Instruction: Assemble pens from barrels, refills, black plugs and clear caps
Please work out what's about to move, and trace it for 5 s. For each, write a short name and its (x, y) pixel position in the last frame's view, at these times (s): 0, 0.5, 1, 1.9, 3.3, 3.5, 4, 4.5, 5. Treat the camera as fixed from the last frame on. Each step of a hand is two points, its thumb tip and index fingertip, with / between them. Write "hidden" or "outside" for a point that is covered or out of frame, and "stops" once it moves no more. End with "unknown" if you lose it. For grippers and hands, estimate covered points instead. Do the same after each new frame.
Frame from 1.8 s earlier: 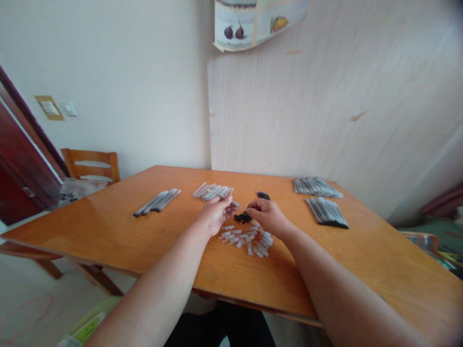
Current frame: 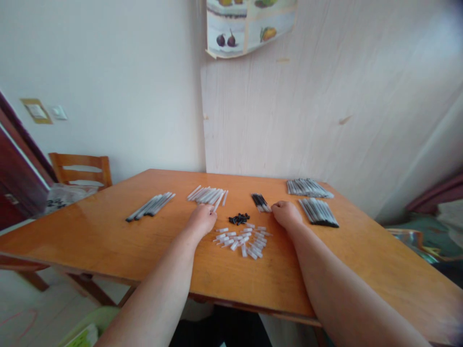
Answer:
translucent pen barrel: (211, 206) (201, 190) (196, 190) stops
translucent pen barrel: hidden hidden hidden hidden (167, 204) (173, 198) (243, 192) (246, 203) (248, 203)
clear pen cap: hidden hidden hidden hidden hidden (181, 192) (256, 187) (257, 197) (259, 195)
left hand: (215, 215)/(215, 219) (197, 204)/(197, 203) (189, 201)/(190, 202) (188, 195)/(189, 196) (163, 209)/(160, 210) (166, 204)/(164, 205) (232, 200)/(234, 199) (240, 209)/(240, 210) (245, 207)/(242, 215)
right hand: (275, 208)/(274, 212) (276, 204)/(275, 208) (275, 204)/(274, 209) (275, 204)/(274, 209) (275, 204)/(275, 208) (276, 203)/(275, 207) (266, 188)/(258, 197) (260, 191)/(260, 199) (262, 189)/(265, 198)

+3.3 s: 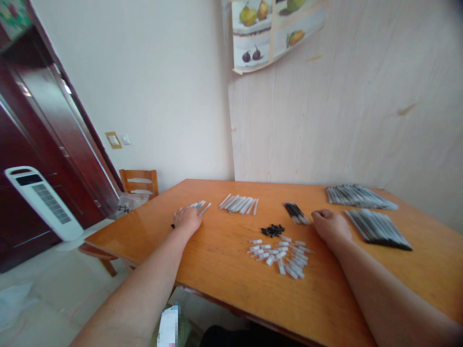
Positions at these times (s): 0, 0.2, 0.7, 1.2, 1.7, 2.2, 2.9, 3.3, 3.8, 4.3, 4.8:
translucent pen barrel: (203, 211) (207, 206) (276, 201) (280, 213) (283, 213) (263, 203) (251, 204) (254, 207) stops
clear pen cap: hidden (215, 200) (291, 196) (293, 207) (296, 205) (330, 197) (295, 232) hidden hidden hidden hidden
left hand: (199, 216)/(197, 217) (202, 211)/(200, 212) (265, 209)/(267, 208) (275, 219)/(273, 220) (280, 218)/(277, 226) (261, 207)/(263, 216) (253, 207)/(255, 209) (256, 210)/(257, 210) (258, 211)/(258, 212) (263, 212)/(260, 211) (264, 212)/(259, 211)
right hand: (314, 214)/(314, 219) (315, 213)/(314, 217) (303, 198)/(293, 207) (296, 201)/(296, 209) (299, 199)/(303, 208) (329, 193)/(330, 199) (295, 230)/(301, 235) (292, 235)/(294, 240) (290, 236)/(289, 240) (272, 226)/(275, 237) (271, 222)/(274, 232)

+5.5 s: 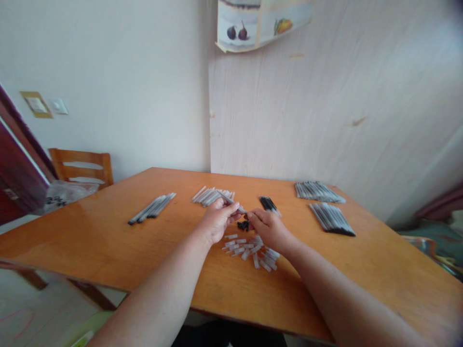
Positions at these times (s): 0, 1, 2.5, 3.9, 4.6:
translucent pen barrel: (231, 201) (230, 202) (229, 202) (223, 202) (204, 198)
black ink refill: hidden hidden hidden (247, 214) (274, 198)
left hand: (240, 205)/(234, 205) (240, 205)/(234, 205) (240, 203)/(234, 205) (236, 202)/(232, 203) (215, 198)/(215, 198)
right hand: (248, 216)/(247, 225) (246, 219)/(250, 220) (249, 220)/(251, 220) (253, 217)/(252, 221) (286, 208)/(286, 212)

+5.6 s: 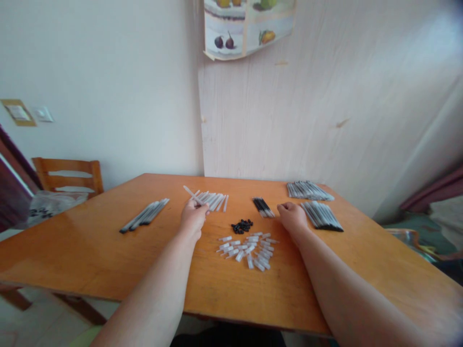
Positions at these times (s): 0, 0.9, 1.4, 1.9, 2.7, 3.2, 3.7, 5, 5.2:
translucent pen barrel: hidden hidden hidden hidden hidden hidden (176, 224) (227, 254) (235, 280)
clear pen cap: hidden hidden hidden hidden hidden hidden hidden (236, 246) (244, 272)
left hand: (210, 205)/(206, 205) (190, 203)/(190, 203) (196, 202)/(196, 205) (184, 200)/(182, 200) (162, 219)/(160, 214) (181, 230)/(178, 222) (177, 229)/(174, 227) (221, 261)/(221, 256) (236, 288)/(238, 276)
right hand: (280, 207)/(279, 211) (278, 206)/(276, 210) (278, 205)/(276, 210) (278, 206)/(276, 210) (277, 207)/(277, 210) (279, 207)/(277, 212) (277, 206)/(276, 209) (241, 241)/(235, 253) (251, 267)/(248, 278)

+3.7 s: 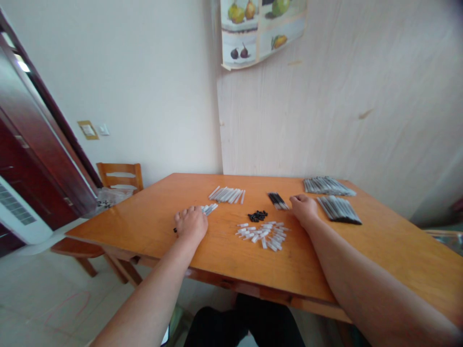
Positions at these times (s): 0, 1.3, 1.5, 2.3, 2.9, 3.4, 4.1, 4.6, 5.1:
translucent pen barrel: (203, 211) (244, 232) (250, 249) (268, 276) (250, 277) (232, 243) (234, 232) (237, 235) (239, 230)
clear pen cap: hidden (252, 226) (258, 244) (276, 267) (318, 223) (294, 230) (291, 233) hidden hidden
left hand: (204, 215)/(201, 214) (240, 237)/(239, 235) (252, 256)/(253, 249) (266, 286)/(266, 294) (249, 283)/(252, 295) (232, 251)/(238, 256) (237, 232)/(241, 232) (239, 231)/(240, 225) (245, 234)/(243, 228)
right hand: (292, 199)/(291, 202) (255, 220)/(251, 232) (263, 239)/(261, 249) (282, 258)/(275, 266) (326, 221)/(318, 226) (296, 233)/(295, 233) (297, 233)/(293, 232) (256, 254)/(257, 258) (254, 257)/(254, 262)

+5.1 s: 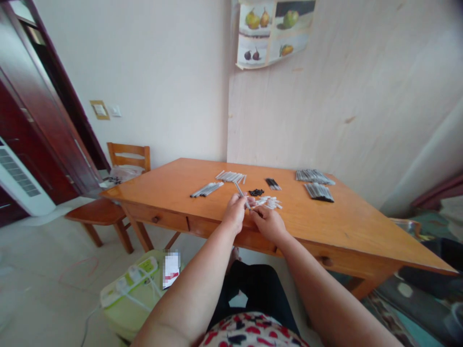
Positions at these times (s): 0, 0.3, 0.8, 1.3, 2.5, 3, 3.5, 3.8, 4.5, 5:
translucent pen barrel: (242, 196) (242, 194) (244, 196) (244, 195) (242, 195) (244, 195) (247, 179) (247, 169) stops
left hand: (247, 197)/(245, 195) (248, 196)/(247, 196) (249, 199)/(249, 198) (250, 197)/(249, 198) (251, 198)/(248, 199) (254, 196)/(247, 200) (255, 179)/(251, 182) (254, 168)/(250, 172) (255, 165)/(251, 169) (256, 169)/(253, 171)
right hand: (252, 214)/(252, 219) (253, 213)/(252, 218) (254, 212)/(252, 216) (255, 211)/(254, 215) (256, 211)/(255, 215) (256, 212)/(254, 213) (258, 193)/(259, 195) (261, 177)/(259, 184) stops

